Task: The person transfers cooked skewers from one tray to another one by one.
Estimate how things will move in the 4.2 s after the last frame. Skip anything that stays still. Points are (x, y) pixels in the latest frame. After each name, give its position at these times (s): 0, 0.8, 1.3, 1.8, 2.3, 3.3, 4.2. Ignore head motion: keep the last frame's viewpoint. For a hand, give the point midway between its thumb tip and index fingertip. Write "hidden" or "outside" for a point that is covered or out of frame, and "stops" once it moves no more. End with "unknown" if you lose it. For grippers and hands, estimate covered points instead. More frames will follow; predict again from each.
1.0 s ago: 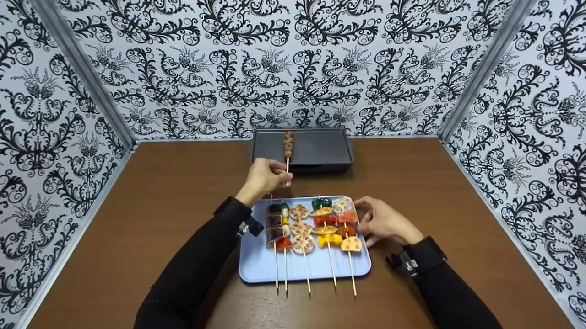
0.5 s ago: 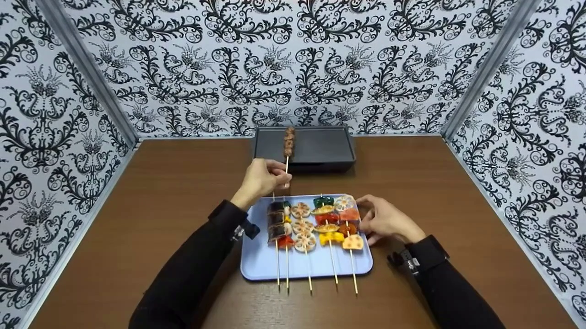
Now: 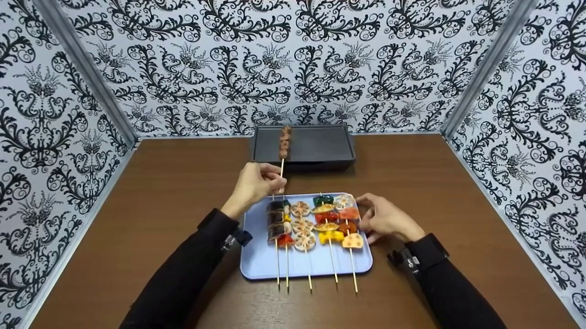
brown meatball skewer: (284, 149) (273, 159) (266, 169) (262, 179) (257, 190) (258, 217) (257, 229)
left hand: (284, 179) (273, 194) (267, 203) (262, 216) (256, 230) (259, 258) (258, 271)

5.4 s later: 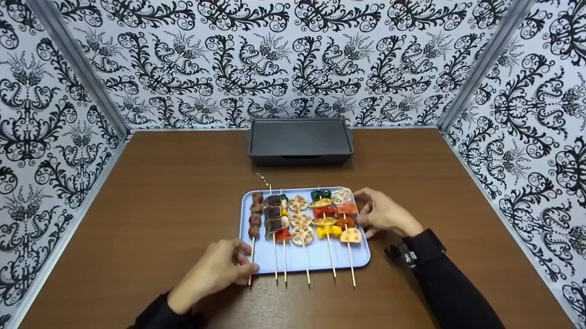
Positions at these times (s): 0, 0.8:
left hand: (257, 264) (252, 243)

